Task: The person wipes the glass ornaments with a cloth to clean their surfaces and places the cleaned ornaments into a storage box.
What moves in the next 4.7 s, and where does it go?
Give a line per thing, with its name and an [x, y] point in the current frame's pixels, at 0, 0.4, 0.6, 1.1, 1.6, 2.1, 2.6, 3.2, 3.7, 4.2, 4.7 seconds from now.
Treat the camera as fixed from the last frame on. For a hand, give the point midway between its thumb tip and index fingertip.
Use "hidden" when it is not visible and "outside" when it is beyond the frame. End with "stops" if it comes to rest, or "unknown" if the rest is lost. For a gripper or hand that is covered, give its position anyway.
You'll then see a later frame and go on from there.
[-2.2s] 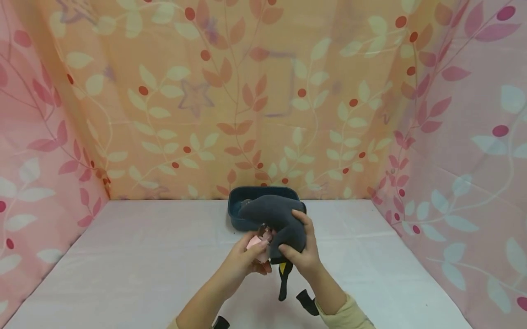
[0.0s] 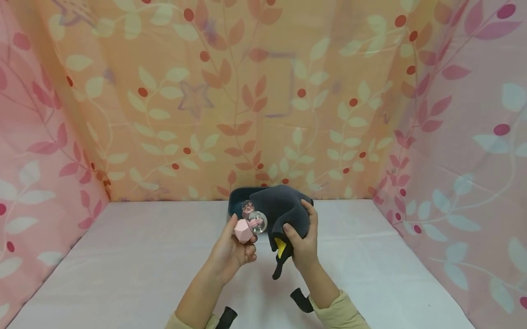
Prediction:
pink-based glass globe ornament: [250, 227] [253, 233] [255, 229] [254, 227] [260, 234] [257, 235] [252, 238] [253, 230] [259, 234] [257, 234] [254, 231]
dark gray and yellow cleaning cloth: [284, 218] [274, 223] [276, 220] [276, 221] [275, 223] [279, 222] [273, 225] [275, 221] [276, 224] [276, 227] [281, 220]
left hand: [245, 222] [259, 235] [260, 232] [255, 228] [258, 235] [251, 232] [253, 237] [256, 235] [256, 235] [253, 236] [249, 235]
right hand: [291, 212] [271, 224] [275, 222] [276, 222] [284, 216] [291, 212] [270, 226] [275, 218] [282, 216] [285, 217] [290, 221]

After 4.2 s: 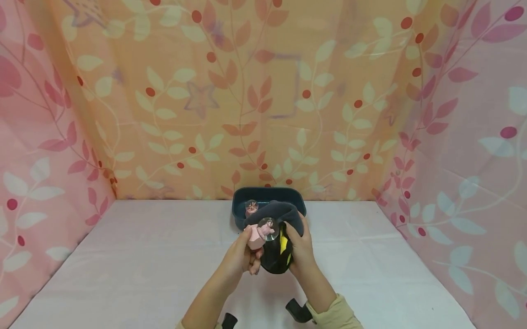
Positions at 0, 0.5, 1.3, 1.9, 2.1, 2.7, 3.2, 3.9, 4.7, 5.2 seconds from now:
right hand: [289, 217] [294, 221] [281, 222] [288, 217] [288, 217] [278, 227] [277, 222] [286, 219] [285, 225] [281, 227]

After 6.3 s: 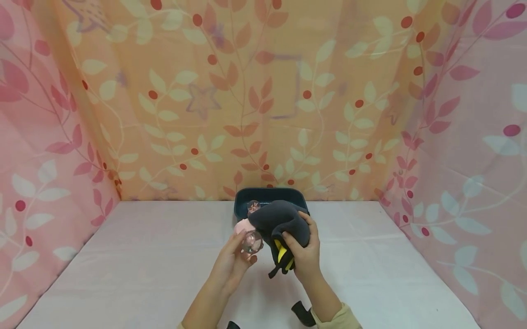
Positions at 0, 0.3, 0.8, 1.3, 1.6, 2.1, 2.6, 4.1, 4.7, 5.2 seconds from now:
pink-based glass globe ornament: [249, 237] [248, 241] [251, 252] [256, 252] [256, 251] [251, 246] [251, 247] [257, 244] stops
dark gray and yellow cleaning cloth: [282, 228] [287, 223] [265, 235] [270, 235] [273, 233] [280, 227] [268, 233] [286, 229] [273, 234] [277, 234]
left hand: [246, 229] [247, 233] [256, 240] [256, 244] [257, 244] [249, 234] [258, 237] [256, 248] [257, 250] [261, 243]
right hand: [289, 224] [293, 221] [262, 230] [268, 226] [274, 224] [289, 220] [265, 232] [295, 222] [271, 233] [278, 230]

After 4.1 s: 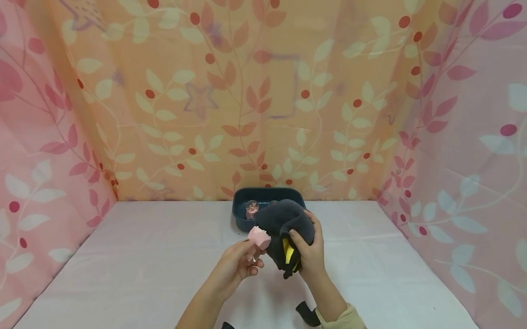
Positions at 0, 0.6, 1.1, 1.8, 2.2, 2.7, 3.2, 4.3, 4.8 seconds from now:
dark gray and yellow cleaning cloth: [284, 229] [272, 234] [276, 234] [279, 237] [286, 231] [273, 233] [277, 234] stops
right hand: [294, 222] [269, 233] [276, 230] [281, 229] [295, 223] [272, 230] [279, 229] [284, 227] [278, 230]

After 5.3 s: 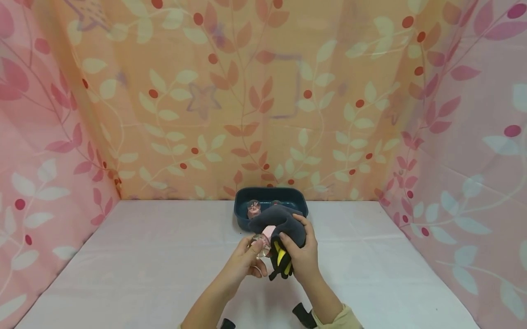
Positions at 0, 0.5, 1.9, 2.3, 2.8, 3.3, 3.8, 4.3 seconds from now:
pink-based glass globe ornament: [263, 240] [255, 236] [259, 241] [262, 242] [258, 230] [258, 225] [260, 218] [265, 214]
dark gray and yellow cleaning cloth: [282, 231] [280, 229] [275, 233] [278, 233] [278, 226] [277, 223] [290, 227] [312, 233]
left hand: [262, 241] [252, 234] [258, 239] [262, 239] [256, 229] [256, 221] [255, 215] [261, 207]
right hand: [286, 226] [282, 226] [273, 226] [282, 222] [281, 214] [282, 212] [301, 211] [326, 217]

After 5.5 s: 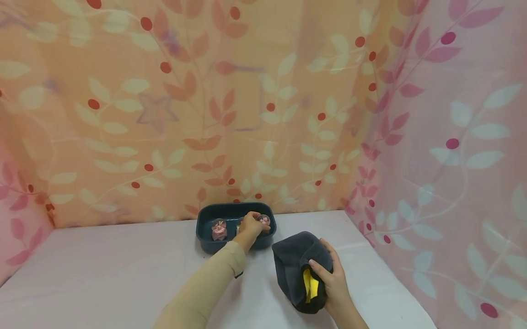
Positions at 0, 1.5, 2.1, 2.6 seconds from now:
dark gray and yellow cleaning cloth: [302, 269] [251, 271] [279, 274] [273, 273]
left hand: [263, 222] [224, 229] [187, 251] [179, 259]
right hand: [314, 249] [262, 251] [291, 258] [289, 256]

